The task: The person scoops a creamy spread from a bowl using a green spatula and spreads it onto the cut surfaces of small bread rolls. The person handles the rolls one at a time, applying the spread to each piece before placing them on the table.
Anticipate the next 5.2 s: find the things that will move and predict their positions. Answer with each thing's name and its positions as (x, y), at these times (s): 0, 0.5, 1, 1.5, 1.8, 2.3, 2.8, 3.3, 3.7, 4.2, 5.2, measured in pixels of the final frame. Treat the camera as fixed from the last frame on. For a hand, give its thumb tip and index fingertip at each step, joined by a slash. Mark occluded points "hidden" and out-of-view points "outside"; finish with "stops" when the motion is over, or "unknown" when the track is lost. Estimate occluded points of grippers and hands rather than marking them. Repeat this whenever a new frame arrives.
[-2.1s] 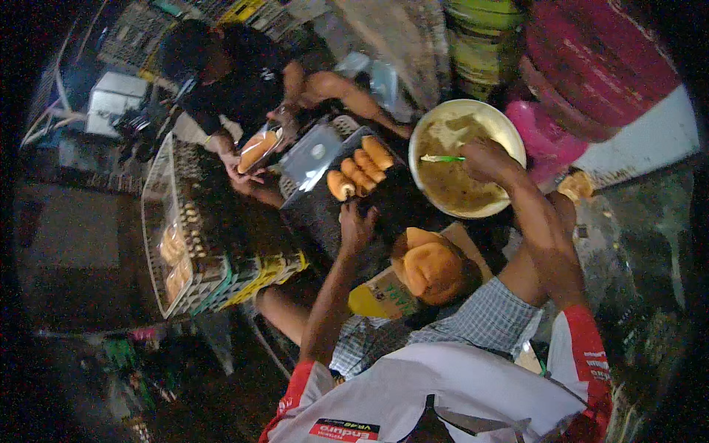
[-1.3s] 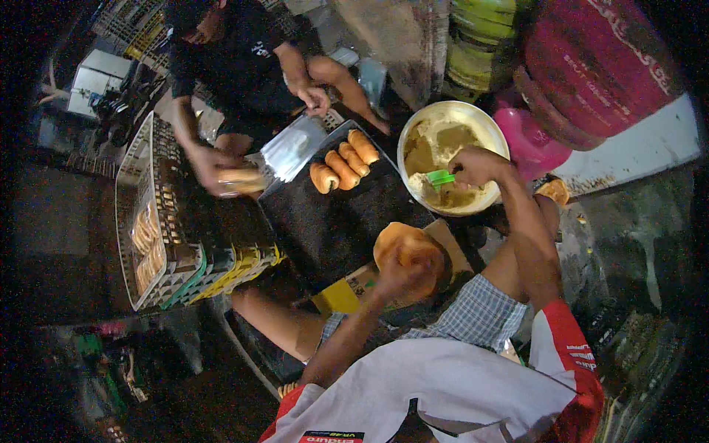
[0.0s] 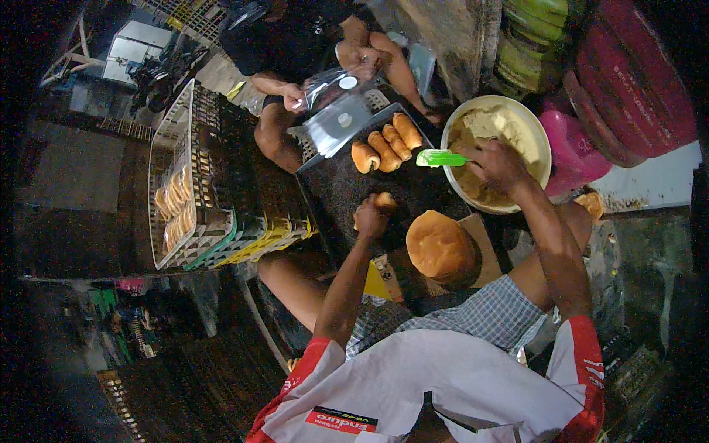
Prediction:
green spatula: (442, 158) (470, 157) (500, 173) (493, 183) (450, 185) (445, 202) (462, 174) (483, 158) (485, 169) (488, 182) (434, 211)
golden bread roll: (378, 207) (378, 189) (385, 157) stops
golden bread roll: (440, 245) (440, 245) (453, 245) (409, 208) (429, 211) (391, 198) (394, 212) (366, 166) (368, 157) stops
golden bread roll: hidden hidden hidden (455, 249) (455, 249) (455, 249) (455, 249) (455, 249) (455, 247) (426, 214) (378, 198)
left hand: (387, 209)/(383, 198) (372, 187)/(377, 180) (456, 251)/(451, 216) (422, 214)/(412, 200) (395, 184)/(433, 183) (369, 184)/(389, 180) (393, 206)/(391, 195) (364, 168)/(364, 167) (457, 265)/(461, 227) (432, 211)/(437, 205) (383, 193)/(395, 188)
right hand: (471, 166)/(461, 151) (495, 168)/(487, 155) (509, 173)/(511, 171) (512, 183)/(510, 183) (470, 191)/(461, 185) (469, 193)/(457, 186) (485, 178)/(480, 169) (506, 167)/(500, 157) (502, 168)/(506, 164) (511, 188)/(504, 185) (460, 204)/(452, 192)

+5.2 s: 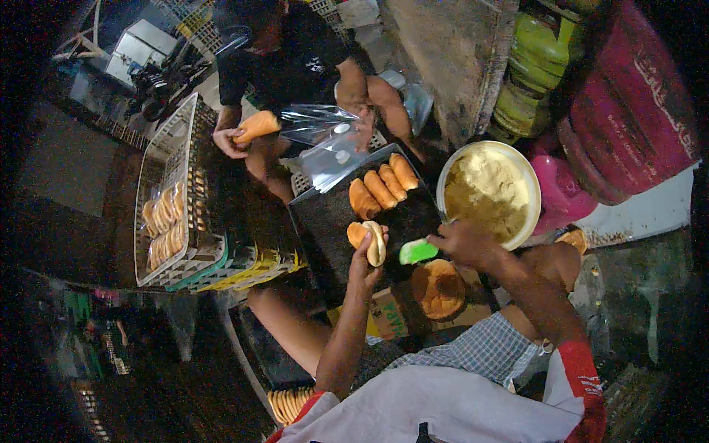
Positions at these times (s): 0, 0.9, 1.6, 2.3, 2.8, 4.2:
green spatula: (419, 251) (431, 208) (455, 186) (469, 218) (421, 241) (451, 197)
golden bread roll: (367, 240) (367, 246) (335, 207) (351, 206) stops
golden bread roll: (439, 288) (439, 288) (439, 288) (407, 258) (408, 248) (340, 215)
left hand: (366, 233)/(377, 227) (374, 248)/(369, 234) (350, 222)/(334, 218) (414, 259)/(400, 240) (385, 223)/(407, 228) (336, 212)/(344, 214)
right hand: (445, 244)/(437, 232) (456, 215)/(448, 207) (469, 197)/(469, 194) (485, 214)/(482, 217) (438, 235)/(433, 230) (478, 207)/(470, 196)

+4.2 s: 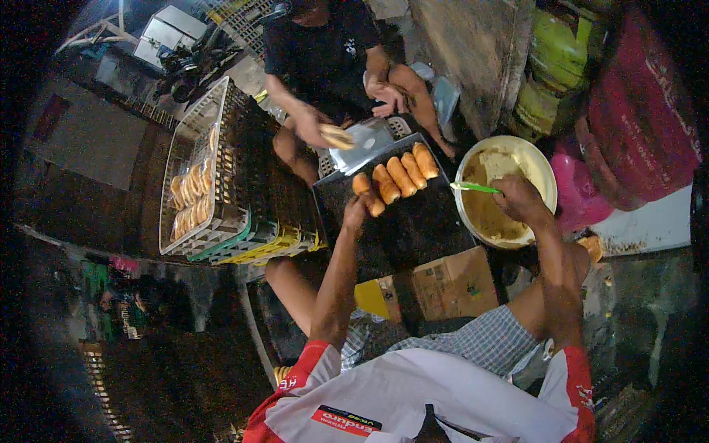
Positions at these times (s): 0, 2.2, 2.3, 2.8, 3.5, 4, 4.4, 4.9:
green spatula: (475, 187) (530, 217) stops
golden bread roll: (368, 194) (254, 160) (254, 160) (254, 160) hidden hidden hidden hidden
left hand: (365, 192)/(373, 196) (448, 335)/(447, 327) (448, 337)/(447, 329) (422, 320)/(420, 308) (283, 280)/(262, 280) (314, 334)/(292, 343) (324, 374)/(293, 368) (317, 367)/(290, 360)
right hand: (501, 201)/(495, 188) (462, 259)/(461, 243) (466, 258)/(466, 242) (466, 279)/(464, 269) (454, 265)/(454, 257) (474, 279)/(480, 276) (458, 280)/(460, 267) (463, 284)/(470, 278)

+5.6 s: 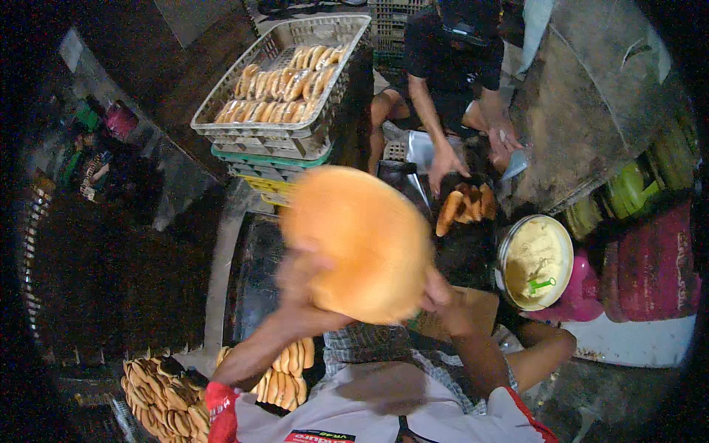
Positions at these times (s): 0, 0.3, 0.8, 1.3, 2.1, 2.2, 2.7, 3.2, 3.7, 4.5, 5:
stack of round buns: (357, 244) (440, 297) (405, 313) stops
stack of round buns: (292, 356) (292, 356) (292, 356) (290, 346) (446, 272) (468, 278) (462, 305) (468, 293) stops
tall stack of round buns: (257, 379) (257, 379) (257, 379) (257, 379) (257, 379) (257, 379) (257, 379) (246, 370) (245, 371) (219, 261) (545, 323)
left hand: (358, 311)/(353, 296) (400, 358)/(413, 340) (310, 304)/(298, 293) (311, 354)/(278, 338) (406, 301)/(424, 297) (434, 306)/(458, 297) (309, 254)/(279, 234) (264, 374)/(230, 369) (256, 374)/(228, 348) (253, 283)/(199, 261) (472, 394)/(508, 391)
right hand: (412, 256)/(386, 259) (453, 270)/(428, 264) (453, 277)/(441, 251) (467, 283)/(463, 258) (507, 272)/(475, 257) (512, 282)/(492, 264) (473, 319)/(482, 291) (478, 263)/(479, 240) (463, 251)/(463, 226) (456, 268)/(446, 249) (481, 277)/(490, 250)

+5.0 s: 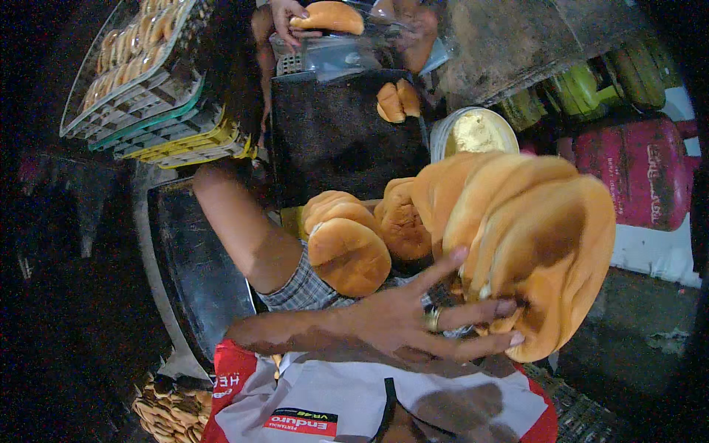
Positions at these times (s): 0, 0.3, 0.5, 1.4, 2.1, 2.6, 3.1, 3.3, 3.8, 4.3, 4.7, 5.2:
green spatula: (488, 184) (488, 184) (488, 184) (488, 184) (488, 184) (488, 184) (488, 184) (480, 176) (460, 158) (444, 168) (450, 154) (428, 147)
tall stack of round buns: (518, 244) (437, 244) (430, 240) (435, 235) (437, 248) (440, 258) (427, 268) stops
short stack of round buns: (259, 355) (259, 355) (259, 355) (252, 356) (315, 264) (376, 263) (380, 275) (376, 271) stops
golden bread roll: hidden hidden hidden hidden hidden (400, 270) (402, 293) (398, 297) (436, 265) (416, 148) (402, 157) (406, 163)
left hand: (453, 345)/(497, 342) (403, 320)/(418, 296) (407, 313)/(419, 289) (265, 345)/(228, 340) (333, 290)/(315, 232) (372, 282)/(374, 213) (355, 286)/(352, 248) (347, 285)/(327, 251) (361, 316)/(385, 226) (377, 131)/(381, 131) (351, 114)/(393, 133) (363, 120)/(399, 136)
right hand: (424, 192)/(428, 155) (412, 236)/(413, 192) (407, 241)/(401, 191) (430, 208)/(427, 176) (437, 237)/(427, 191) (426, 253)/(419, 198) (444, 255)/(440, 210) (473, 165)/(488, 148) (462, 162)/(468, 160) (451, 169)/(453, 172) (460, 167)/(456, 170) (438, 161)/(438, 157)

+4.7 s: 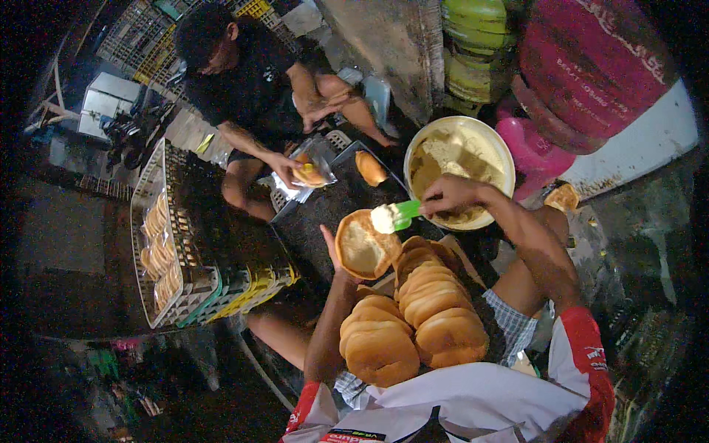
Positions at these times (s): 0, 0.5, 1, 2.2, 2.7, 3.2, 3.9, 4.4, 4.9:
green spatula: (403, 212) (384, 217) (374, 231) (440, 169) (418, 194) (407, 198) (375, 237) (418, 182) (441, 171)
golden bread roll: (367, 244) (367, 250) (353, 247) (352, 184) (352, 184) (352, 184) (352, 184) (352, 184) hidden
golden bread roll: (382, 357) (382, 357) (382, 357) (382, 357) (362, 352) (348, 279) (339, 241) (349, 229) (358, 177)
left hand: (321, 228)/(365, 216) (330, 228)/(367, 217) (341, 235)/(359, 228) (381, 238)/(372, 225) (360, 353)/(335, 320) (354, 286)/(353, 258) (335, 236)/(343, 229) (348, 230)/(340, 217) (374, 236)/(366, 224)
right hand: (423, 213)/(429, 213) (405, 219)/(408, 210) (403, 224)/(387, 214) (455, 171)/(451, 170) (433, 195)/(435, 195) (427, 201)/(428, 202) (405, 220)/(392, 213) (439, 184)/(430, 178) (462, 175)/(460, 172)

